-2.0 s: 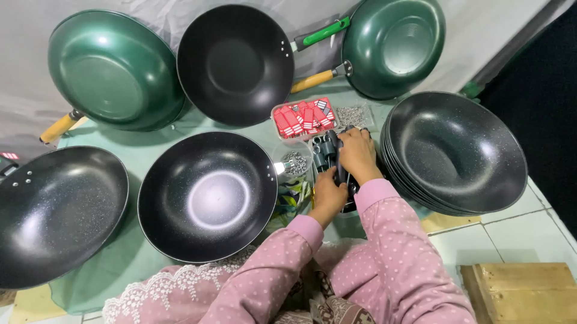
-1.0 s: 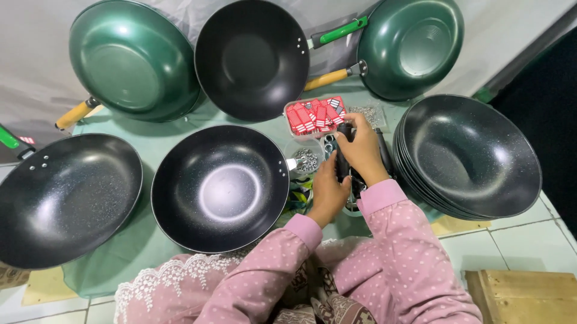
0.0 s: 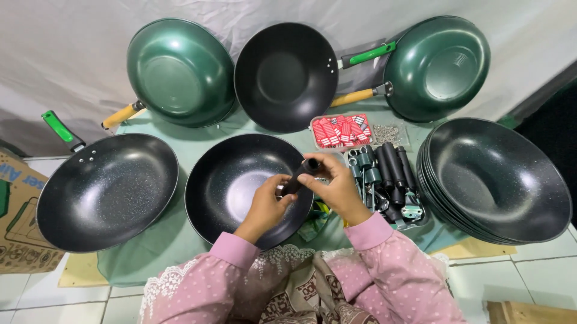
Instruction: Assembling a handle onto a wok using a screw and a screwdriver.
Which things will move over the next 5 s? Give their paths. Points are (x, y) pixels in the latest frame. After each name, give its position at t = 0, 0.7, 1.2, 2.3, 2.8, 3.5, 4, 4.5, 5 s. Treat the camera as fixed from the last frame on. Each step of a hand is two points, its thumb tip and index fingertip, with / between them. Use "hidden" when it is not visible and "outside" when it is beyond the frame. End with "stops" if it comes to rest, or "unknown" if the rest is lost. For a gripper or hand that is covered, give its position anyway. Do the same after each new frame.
black cylindrical wok handle: (300, 176) (278, 182) (287, 186) (293, 169) (298, 173) (306, 169) (287, 168) (289, 179) (304, 171)
left hand: (293, 198)/(290, 180) (281, 179)/(267, 156) (295, 195)/(293, 173) (270, 175)/(275, 181) (278, 183)/(287, 191) (287, 182)/(293, 191) (272, 167)/(265, 155) (294, 185)/(289, 171) (307, 195)/(300, 184)
right hand: (299, 178)/(305, 155) (277, 206)/(281, 189) (274, 195)/(274, 181) (295, 169)/(306, 151) (297, 167)/(309, 151) (310, 158)/(318, 144) (298, 181)/(297, 160) (284, 186)/(282, 169) (294, 167)/(298, 150)

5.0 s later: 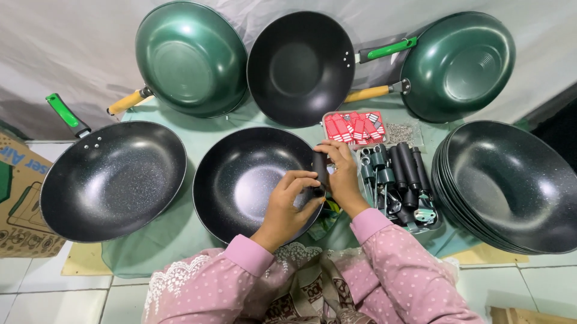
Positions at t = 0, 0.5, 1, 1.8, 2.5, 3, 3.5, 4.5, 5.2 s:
black cylindrical wok handle: (320, 171) (318, 167) (308, 175) (293, 174) (297, 176) (290, 179) (375, 147) (387, 156) (375, 153)
left hand: (324, 197)/(318, 185) (310, 194)/(301, 178) (313, 204)/(306, 188) (298, 170)/(287, 154) (308, 179)/(300, 163) (287, 168)/(278, 146) (304, 186)/(301, 170) (331, 191)/(321, 167) (330, 202)/(310, 178)
right hand: (309, 166)/(313, 149) (327, 160)/(324, 141) (306, 175)/(318, 141) (286, 197)/(290, 182) (289, 191)/(290, 178) (288, 192)/(282, 186) (361, 155)/(367, 142) (374, 160)/(379, 148) (365, 162)/(368, 155)

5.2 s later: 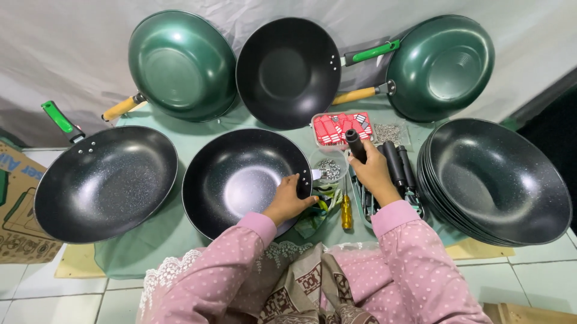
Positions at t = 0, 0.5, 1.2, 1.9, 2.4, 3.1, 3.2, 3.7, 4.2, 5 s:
black cylindrical wok handle: (358, 149) (355, 151) (349, 152) (356, 152) (352, 157) (356, 155) (356, 155) (359, 152) (349, 163) (345, 170)
left hand: (316, 198)/(298, 176) (317, 193)/(308, 165) (323, 179)/(327, 169) (322, 179)/(320, 168) (321, 180)/(321, 167) (325, 180)/(322, 170) (323, 179)/(319, 170) (322, 179)/(316, 169) stops
right hand: (348, 158)/(352, 151) (350, 162)/(351, 154) (341, 160)/(345, 144) (344, 160)/(351, 144) (350, 165)/(344, 149) (348, 162)/(348, 147) (348, 162)/(348, 147) (348, 160)/(350, 144) (352, 171)/(345, 157) (349, 175)/(342, 165)

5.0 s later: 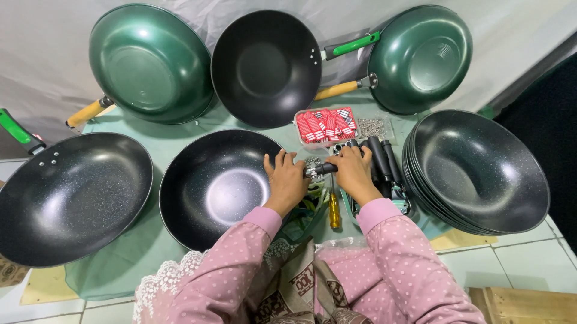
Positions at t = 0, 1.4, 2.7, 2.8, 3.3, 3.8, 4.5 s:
black cylindrical wok handle: (333, 167) (321, 170) (336, 165) (333, 166) (322, 170) (331, 167) (331, 168)

